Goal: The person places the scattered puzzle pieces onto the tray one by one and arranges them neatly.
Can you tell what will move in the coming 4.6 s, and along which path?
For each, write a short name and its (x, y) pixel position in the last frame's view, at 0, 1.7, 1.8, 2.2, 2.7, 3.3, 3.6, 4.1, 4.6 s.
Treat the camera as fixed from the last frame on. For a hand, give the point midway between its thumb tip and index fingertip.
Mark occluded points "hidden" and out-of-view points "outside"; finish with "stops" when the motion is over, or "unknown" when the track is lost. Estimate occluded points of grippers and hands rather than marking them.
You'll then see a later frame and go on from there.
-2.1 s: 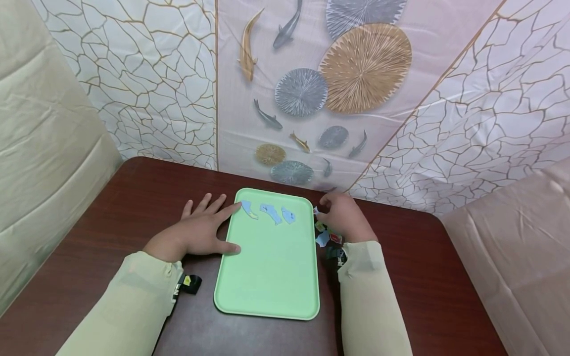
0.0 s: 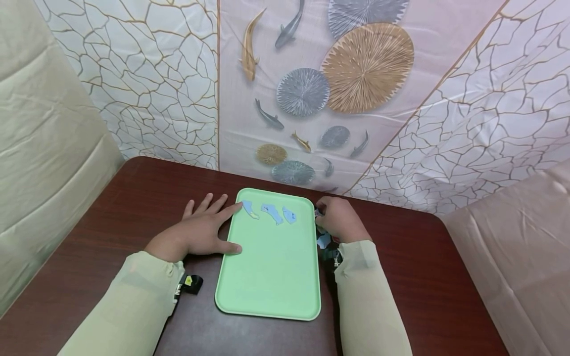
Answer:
blue puzzle piece with red dot: (318, 213) (316, 207) (316, 207) (310, 206) (305, 207) (299, 209) stops
right hand: (321, 213) (321, 207) (321, 207) (313, 208) (309, 207) (305, 210) stops

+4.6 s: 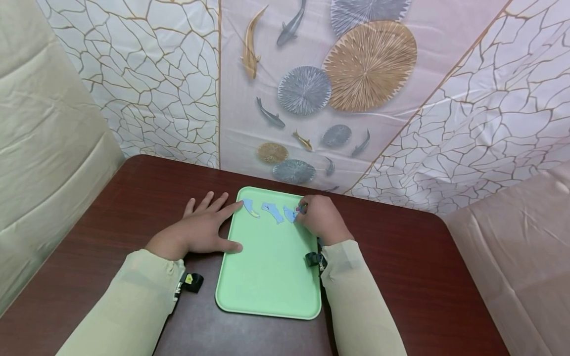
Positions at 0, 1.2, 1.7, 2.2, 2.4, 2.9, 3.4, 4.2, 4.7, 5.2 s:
right hand: (305, 212) (308, 206) (317, 208) (331, 206) (337, 209) (342, 219) (345, 227) stops

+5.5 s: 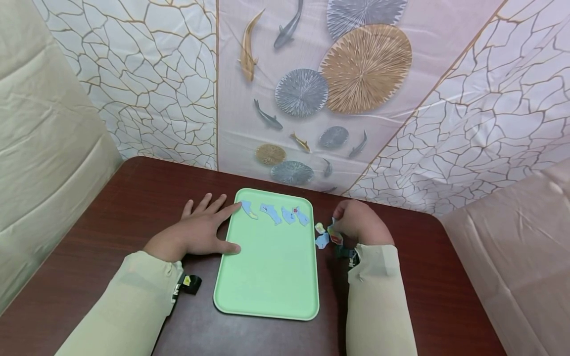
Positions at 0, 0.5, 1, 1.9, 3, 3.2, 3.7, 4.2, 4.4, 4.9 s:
small blue puzzle piece: (335, 222) (329, 214) (312, 211) (275, 210) (247, 227) stops
right hand: (341, 226) (332, 217) (313, 213) (276, 211) (249, 228) (249, 230) (249, 231) (249, 231) (249, 231) (254, 227)

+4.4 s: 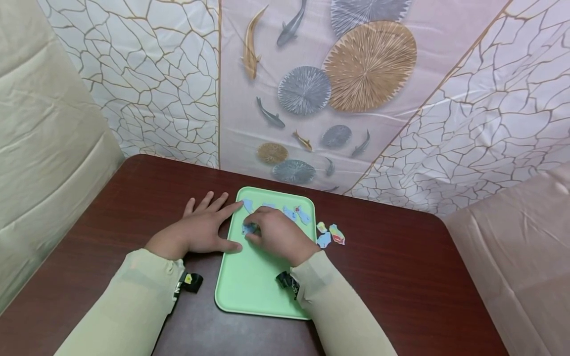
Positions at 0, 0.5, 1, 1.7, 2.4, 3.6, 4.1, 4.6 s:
right hand: (251, 230) (256, 226) (279, 214) (313, 210) (336, 221) (336, 231) stops

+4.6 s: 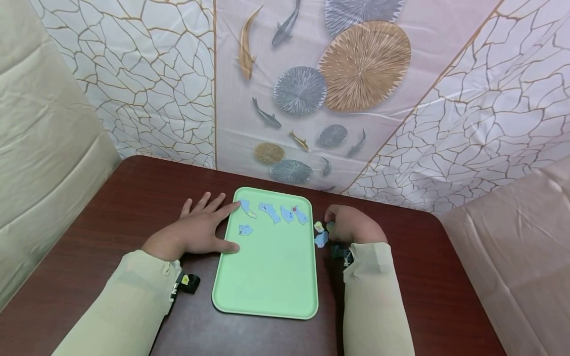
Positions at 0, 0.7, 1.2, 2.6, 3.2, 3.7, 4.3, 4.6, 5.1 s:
yellow and red puzzle piece: (330, 229) (329, 221) (318, 218) (269, 227) (265, 232) stops
right hand: (335, 229) (334, 224) (321, 222) (272, 226) (268, 230) (268, 230) (270, 229) (280, 224) (303, 216)

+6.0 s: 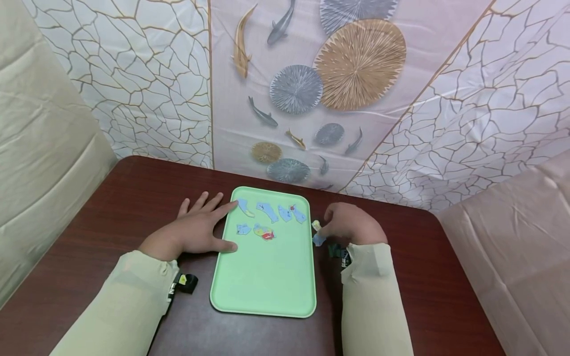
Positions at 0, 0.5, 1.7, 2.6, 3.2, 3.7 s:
plain blue puzzle piece: (318, 239) (318, 239) (318, 236) (320, 229) (305, 222) (292, 226)
right hand: (328, 230) (330, 237) (331, 237) (328, 230) (309, 224) (297, 227)

